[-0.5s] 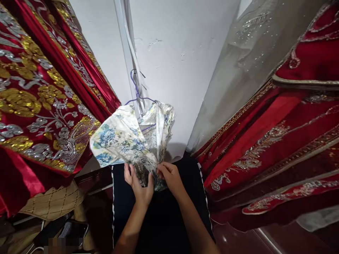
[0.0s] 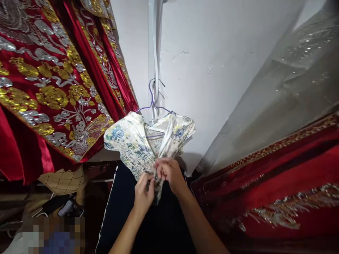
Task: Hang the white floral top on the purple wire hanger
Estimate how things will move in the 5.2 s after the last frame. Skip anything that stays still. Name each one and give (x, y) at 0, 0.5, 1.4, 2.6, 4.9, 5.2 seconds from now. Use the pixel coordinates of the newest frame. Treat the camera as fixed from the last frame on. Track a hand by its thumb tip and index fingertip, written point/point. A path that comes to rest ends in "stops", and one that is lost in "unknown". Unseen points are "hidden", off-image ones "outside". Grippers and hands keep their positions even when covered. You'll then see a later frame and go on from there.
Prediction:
white floral top: (148, 150) (146, 148) (145, 147) (167, 185) (163, 144) (161, 168)
purple wire hanger: (154, 114) (154, 114) (154, 114) (154, 114) (149, 101) (135, 116)
left hand: (154, 180)/(157, 181) (151, 162)/(152, 158) (91, 131)/(101, 126) (164, 160)/(176, 157) (124, 108)/(126, 109) (143, 119)/(139, 123)
right hand: (157, 159)/(155, 168) (158, 121)/(155, 129) (149, 168)/(148, 179) (163, 190)/(168, 186) (174, 96)/(170, 105) (147, 129)/(145, 132)

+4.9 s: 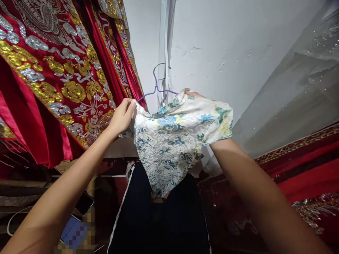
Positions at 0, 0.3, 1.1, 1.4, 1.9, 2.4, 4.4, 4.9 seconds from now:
white floral top: (172, 140) (170, 161) (155, 147) (158, 146) (155, 147) (155, 148) (164, 153) (174, 148)
purple wire hanger: (158, 97) (144, 112) (181, 103) (170, 103) (167, 110) stops
left hand: (134, 104)/(136, 105) (153, 114)/(149, 118) (117, 107)/(137, 114) (145, 153)/(141, 144) (157, 166)/(155, 160) (151, 169)/(135, 160) (134, 151)/(134, 152) (177, 167)/(181, 166)
right hand: (185, 91)/(180, 100) (157, 123)/(155, 127) (188, 129)/(198, 101) (183, 129)/(190, 98) (175, 155)/(170, 162) (170, 167)/(171, 178) (170, 165)/(171, 176) unknown

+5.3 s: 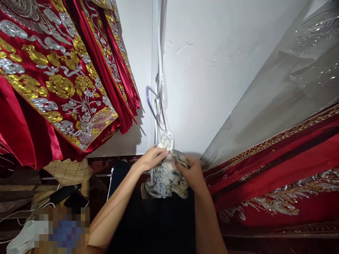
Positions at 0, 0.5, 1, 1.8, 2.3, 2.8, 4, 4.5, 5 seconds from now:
white floral top: (167, 175) (154, 156) (158, 154) (167, 152) (169, 143) (162, 144) (132, 155) (154, 149) (145, 145)
purple wire hanger: (156, 107) (156, 107) (156, 107) (171, 107) (163, 101) (162, 103) (145, 101) (157, 109) (155, 105)
left hand: (167, 153)/(166, 161) (128, 146)/(129, 152) (120, 126)/(122, 130) (137, 112)/(141, 114) (134, 102)/(129, 107) (134, 109)/(132, 110) (91, 76)/(125, 92) (141, 152)/(139, 148) (141, 159)/(139, 151)
right hand: (175, 163)/(174, 162) (172, 123)/(167, 122) (182, 133)/(185, 137) (203, 125)/(215, 109) (203, 100)/(203, 101) (207, 115)/(207, 121) (170, 112)/(166, 88) (179, 132)/(177, 111) (155, 160)/(155, 170)

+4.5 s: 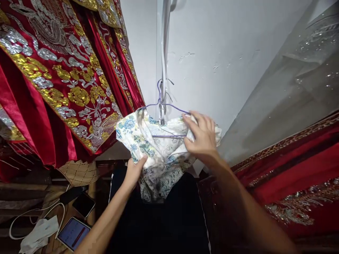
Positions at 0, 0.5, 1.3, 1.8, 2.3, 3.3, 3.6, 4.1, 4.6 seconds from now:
white floral top: (159, 152) (150, 148) (156, 145) (160, 148) (151, 147) (164, 183) (160, 179) (156, 160) (151, 154)
left hand: (146, 155)/(144, 151) (146, 161)/(145, 154) (163, 175)/(164, 177) (156, 134)/(156, 125) (112, 120)/(116, 121) (164, 162)/(167, 163) (160, 167)/(163, 167) (134, 159)/(131, 162) (122, 129)/(125, 131)
right hand: (183, 135)/(181, 116) (160, 163)/(160, 173) (162, 139)/(160, 147) (162, 120)/(161, 128) (162, 152)/(161, 160) (159, 176)/(159, 170) (164, 167)/(160, 166) (173, 131)/(169, 128) (172, 140)/(171, 139)

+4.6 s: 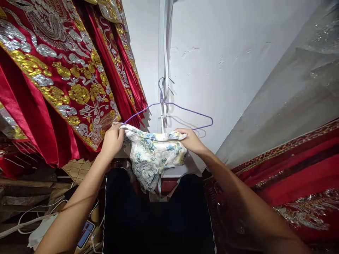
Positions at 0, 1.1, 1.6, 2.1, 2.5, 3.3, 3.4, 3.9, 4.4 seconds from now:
white floral top: (154, 154) (172, 149) (168, 151) (170, 146) (173, 149) (144, 153) (158, 142) (161, 151) (158, 150)
purple wire hanger: (165, 115) (163, 107) (159, 106) (161, 107) (137, 108) (176, 118) (182, 107) (170, 113) (170, 113)
left hand: (124, 128)/(127, 130) (136, 113)/(141, 112) (137, 112)/(142, 112) (138, 116)/(138, 110) (142, 106)/(143, 111) (124, 122)/(138, 124) (117, 129)/(135, 131) (143, 161)/(141, 154) (146, 166)/(143, 159)
right hand: (175, 139)/(174, 138) (208, 124)/(218, 134) unknown

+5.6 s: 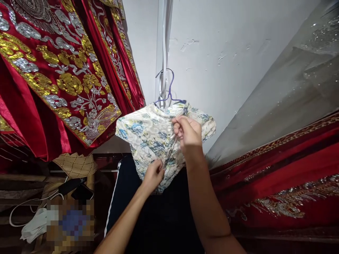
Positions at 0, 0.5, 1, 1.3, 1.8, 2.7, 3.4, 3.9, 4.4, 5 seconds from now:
white floral top: (162, 143) (163, 146) (159, 145) (160, 159) (161, 173) (156, 149) (170, 148) (175, 147) (170, 143) (191, 138)
purple wire hanger: (170, 102) (170, 102) (170, 102) (170, 102) (170, 102) (170, 102) (175, 105) (168, 104) (166, 103) (173, 93)
left hand: (166, 168)/(163, 170) (163, 118)/(164, 120) (122, 145)/(121, 154) (140, 149)/(142, 153) (156, 158)/(158, 168) (122, 129)/(129, 125) (136, 115)/(144, 112) (133, 108)/(132, 104) (135, 110)/(133, 116) (166, 98)/(159, 106)
right hand: (177, 116)/(173, 121) (168, 129)/(168, 134) (174, 155)/(172, 163) (175, 157)/(170, 164) (166, 157)/(168, 157) (183, 125)/(182, 129) (214, 131)/(224, 113) (217, 118)/(214, 121) (216, 122)/(203, 123) (276, 117)/(256, 120)

